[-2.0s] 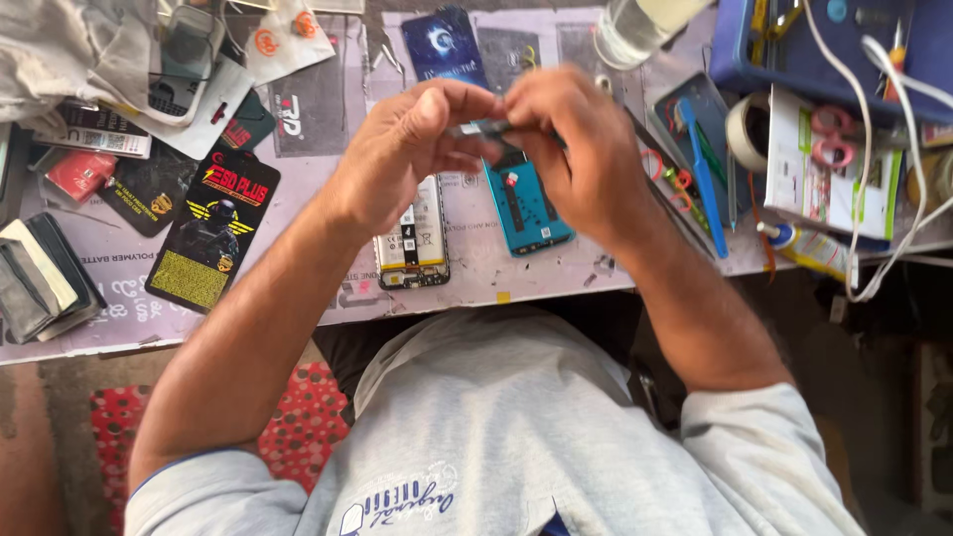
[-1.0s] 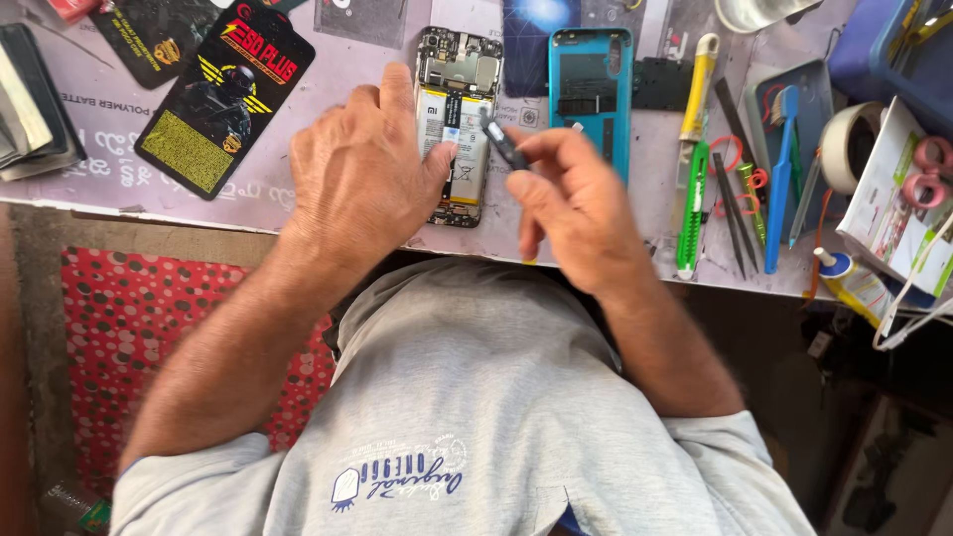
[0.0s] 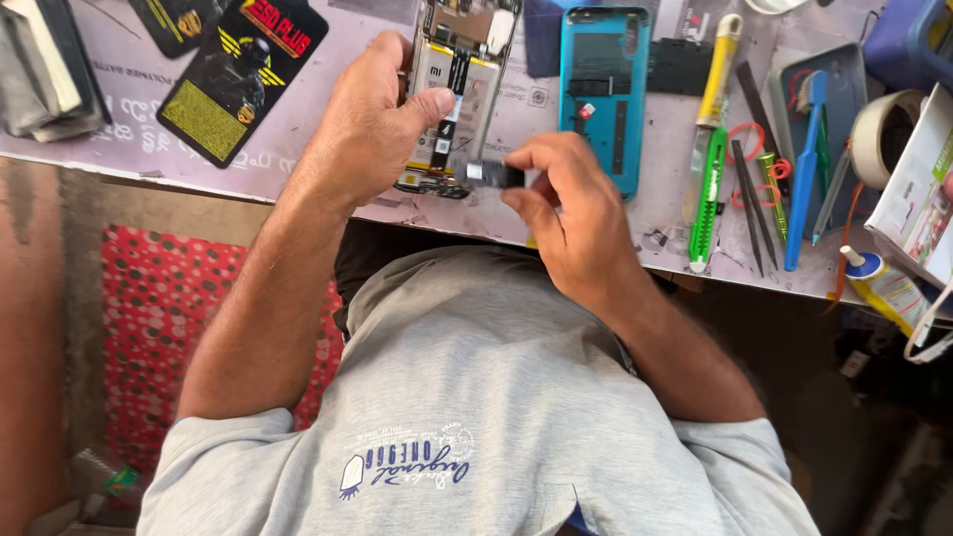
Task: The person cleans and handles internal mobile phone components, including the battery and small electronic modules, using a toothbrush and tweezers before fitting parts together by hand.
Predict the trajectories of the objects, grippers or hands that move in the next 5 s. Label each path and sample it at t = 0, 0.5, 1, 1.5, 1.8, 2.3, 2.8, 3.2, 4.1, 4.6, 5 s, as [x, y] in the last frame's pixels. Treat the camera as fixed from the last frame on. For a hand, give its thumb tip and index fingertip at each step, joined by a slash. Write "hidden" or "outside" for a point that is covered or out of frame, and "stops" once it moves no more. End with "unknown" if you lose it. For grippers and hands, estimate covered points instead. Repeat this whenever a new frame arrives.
opened phone with exposed battery: [453, 92] [457, 87] [450, 101] [457, 99] [459, 100] [453, 95] [452, 102] [461, 84] [475, 76] [476, 76] [481, 83]
small black speaker module: [490, 174] [483, 175] [528, 177] [537, 98] [557, 116] [488, 177] [493, 179] [484, 174] [488, 169] [495, 171] [497, 175]
left hand: [457, 83]/[438, 62] [457, 95]/[446, 19] [446, 112]/[428, 17] [461, 118]/[451, 18] [453, 125]/[451, 31] [455, 113]/[431, 1] [458, 121]/[444, 12] [456, 140]/[439, 26] [464, 154]/[439, 12] [463, 160]/[434, 7] [462, 174]/[422, 15]
right hand: [505, 192]/[516, 158] [502, 187]/[510, 153] [533, 187]/[554, 160] [549, 118]/[558, 94] [550, 121]/[562, 95] [513, 173]/[522, 148] [530, 178]/[522, 154] [523, 176]/[521, 157] [521, 163]/[538, 124] [526, 174]/[522, 144] [528, 174]/[524, 148]

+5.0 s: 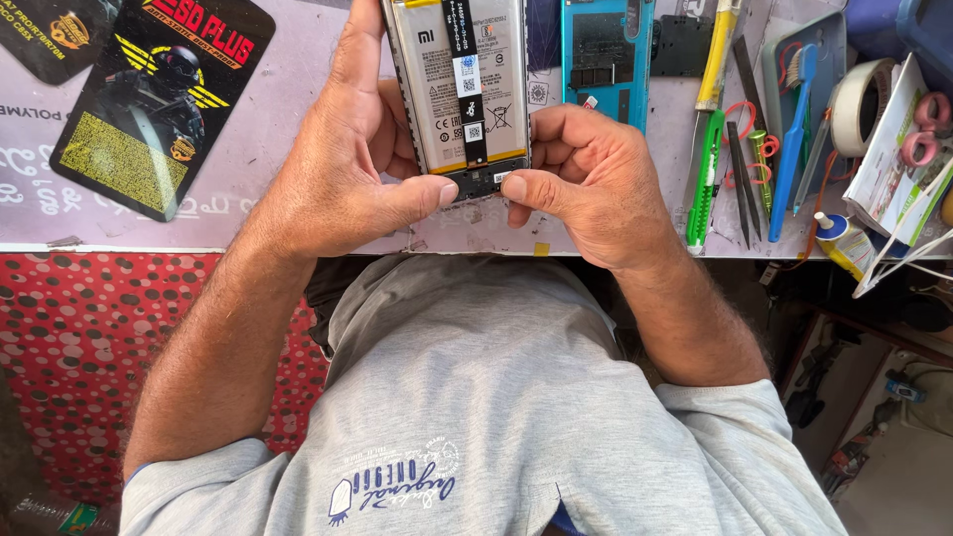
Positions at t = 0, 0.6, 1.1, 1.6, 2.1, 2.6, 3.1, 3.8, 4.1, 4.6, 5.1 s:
opened phone with exposed battery: [462, 77] [462, 80] [467, 81] [467, 76] [460, 62] [448, 67] [477, 99] [511, 91] [499, 107] [496, 111] [465, 124]
small black speaker module: [479, 182] [479, 180] [480, 182] [481, 180] [477, 189] [466, 191] [461, 217] [536, 178] [528, 181] [509, 187] [440, 220]
left hand: [440, 185]/outside [446, 181]/outside [449, 181]/outside [447, 177]/outside [479, 190]/outside [455, 199]/outside [429, 204]/[463, 37] [477, 195]/[530, 154] [476, 186]/[523, 153] [482, 218]/[480, 154] [422, 165]/[399, 81]
right hand: [514, 178]/[505, 142] [512, 181]/[508, 141] [511, 181]/[511, 149] [511, 176]/[508, 149] [500, 182]/[491, 152] [721, 168]/[787, 125] [498, 178]/[492, 163] [546, 140]/[531, 122] [527, 161]/[548, 151] [521, 181]/[542, 168] [466, 208]/[469, 220]

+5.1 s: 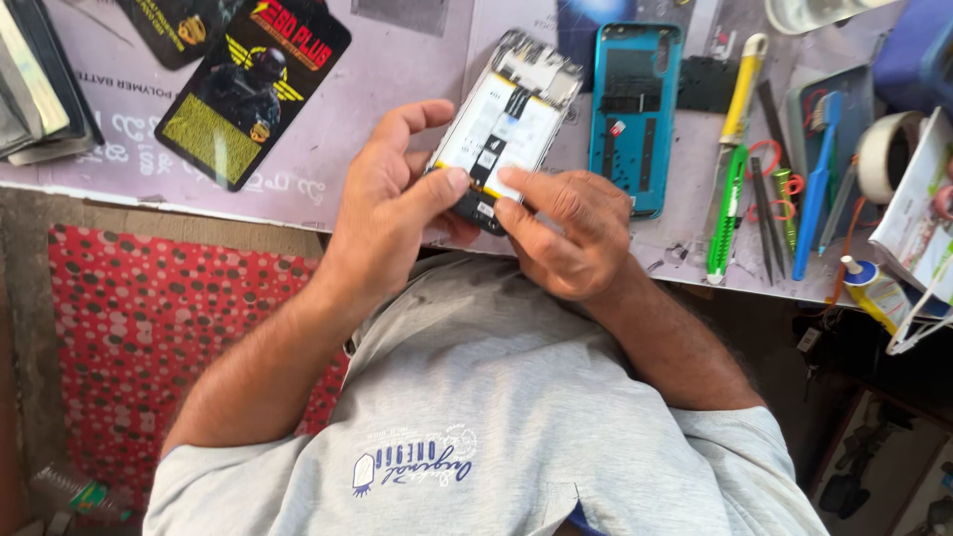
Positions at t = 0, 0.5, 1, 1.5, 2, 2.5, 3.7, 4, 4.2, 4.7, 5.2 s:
opened phone with exposed battery: [503, 130] [508, 97] [524, 107] [498, 89] [471, 73] [470, 87] [500, 100] stops
small black speaker module: [476, 211] [474, 195] [481, 202] [469, 184] [438, 165] [438, 166] [467, 173] [473, 183] stops
blue toothbrush: [816, 185] [816, 185] [816, 185] [816, 185] [816, 185] [861, 161] [863, 184] [834, 230] stops
lime green precision screwdriver: [786, 205] [786, 205] [786, 205] [786, 205] [786, 205] [786, 205] [786, 205] [790, 205] [809, 190] [736, 164] [720, 154]
left hand: [464, 163]/[450, 98] [478, 150]/[447, 61] [484, 155]/[485, 78] [465, 179]/[460, 92] [433, 156]/[431, 106] [422, 170]/[409, 113] [443, 187]/[440, 103] [443, 184]/[427, 156] [441, 182]/[429, 166] [448, 191]/[437, 172] [456, 196]/[447, 178]
right hand: [500, 202]/[502, 207] [501, 201]/[498, 166] [507, 205]/[505, 164] [488, 202]/[483, 159] [768, 170]/[785, 149] [802, 192]/[825, 180] [751, 207]/[776, 180] [772, 209]/[792, 190] [786, 198]/[809, 205] [717, 168]/[765, 152] [702, 160]/[774, 125]

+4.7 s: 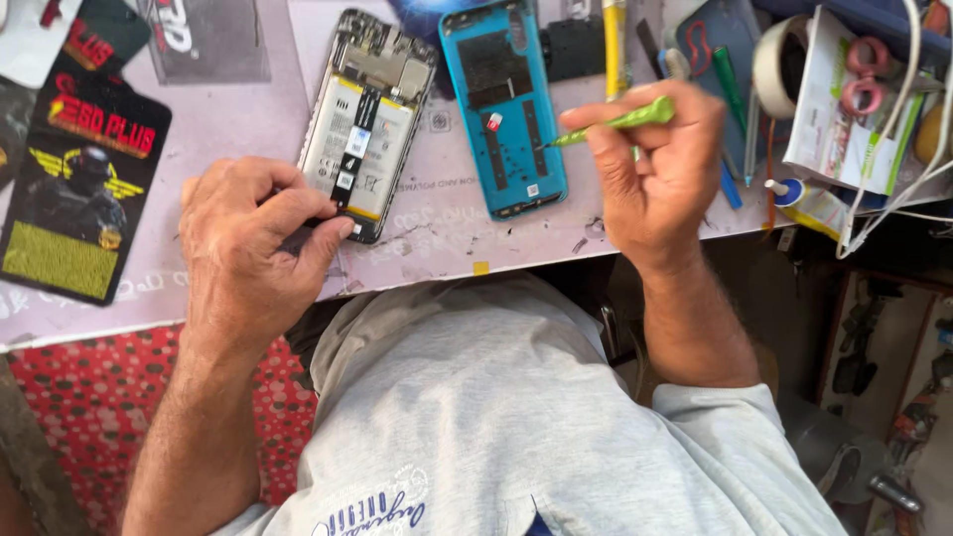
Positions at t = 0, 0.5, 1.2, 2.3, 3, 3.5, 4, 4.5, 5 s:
lime green precision screwdriver: [612, 124] [600, 115] [600, 112] [564, 150] [570, 152] [561, 158] [552, 155] [543, 157] [533, 151]
left hand: [347, 226]/[325, 213] [359, 228]/[338, 215] [359, 225]/[342, 212] [473, 201]/[446, 167] [448, 190]/[447, 185] [439, 186]/[436, 187] [436, 184]/[429, 187] [434, 187]/[426, 193] [370, 213]/[356, 172]
right hand: [601, 130]/[644, 100] [589, 121]/[646, 67] [594, 118]/[651, 59] [560, 157]/[641, 88] [567, 163]/[652, 91] [560, 165]/[642, 89] [549, 161]/[634, 86] [534, 164]/[620, 93] [532, 156]/[594, 90]

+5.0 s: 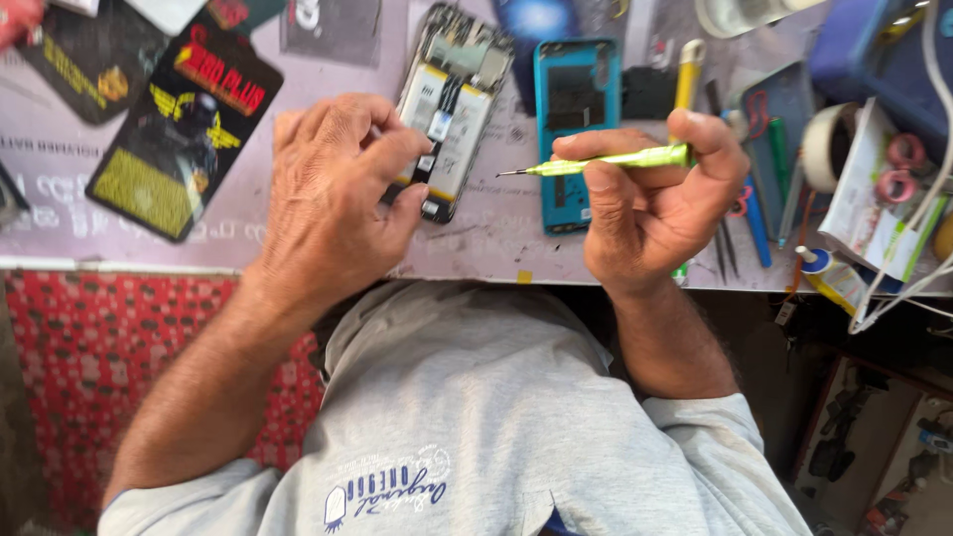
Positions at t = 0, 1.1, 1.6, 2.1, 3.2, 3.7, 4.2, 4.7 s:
lime green precision screwdriver: [603, 162] [499, 226] [493, 224] [473, 230] [495, 232] [489, 239] [699, 141] [726, 143]
left hand: [423, 191]/[422, 148] [430, 218]/[400, 200] [427, 215]/[399, 195] [428, 220]/[400, 197] [420, 209]/[394, 198] [416, 209]/[394, 198] [431, 190]/[414, 175] [604, 180]/[592, 153]
right hand: [600, 167]/[677, 118] [501, 234]/[536, 183] [503, 233]/[539, 182] [479, 231]/[501, 176] [506, 238]/[536, 197] [495, 248]/[524, 209] [693, 143]/[762, 98] [697, 141]/[765, 111]

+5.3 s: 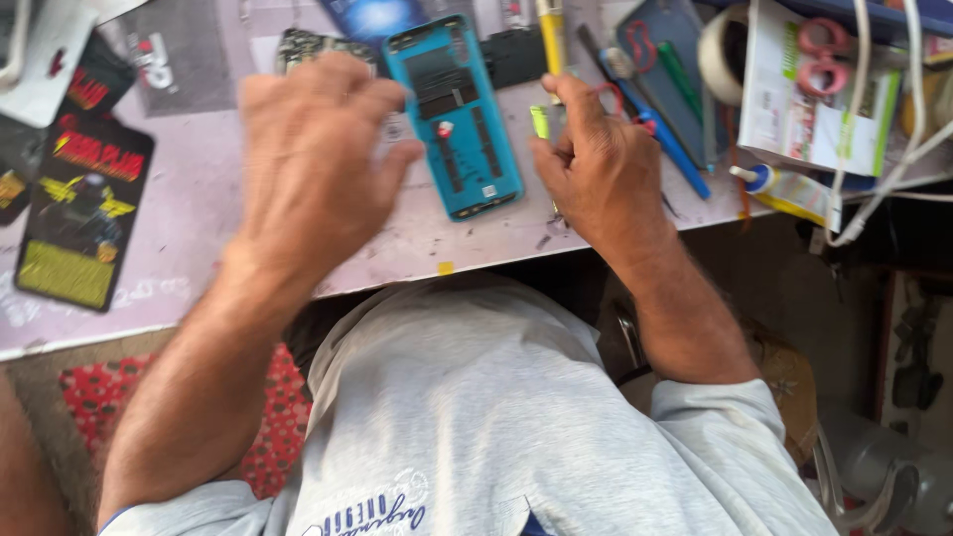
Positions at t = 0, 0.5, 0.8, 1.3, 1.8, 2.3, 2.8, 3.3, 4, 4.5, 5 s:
opened phone with exposed battery: [325, 89] [325, 89] [337, 146] [329, 154] [336, 122] [321, 121] [328, 126] [340, 113] [344, 143] [353, 146] [364, 144]
small black speaker module: hidden hidden hidden [312, 257] [340, 240] [336, 232] [332, 238] [354, 216] [372, 235] [378, 246] [354, 262]
lime green precision screwdriver: [545, 141] [534, 196] stops
left hand: [419, 148]/[400, 105] [375, 201]/[268, 125] [384, 204]/[285, 163] [307, 171]/[289, 168] [322, 185]/[273, 98] [339, 222]/[306, 114] [331, 225]/[318, 123] [351, 210]/[329, 104] [333, 253]/[351, 161] [346, 261]/[337, 169] [344, 249]/[289, 144]
right hand: [537, 141]/[550, 79] [355, 216]/[348, 139] [363, 215]/[360, 171] [362, 198]/[360, 142] [372, 189]/[363, 159] [385, 209]/[374, 155] [498, 127]/[537, 70] [394, 193]/[378, 148] [416, 195]/[388, 176] [423, 206]/[394, 173] [408, 229]/[391, 158]

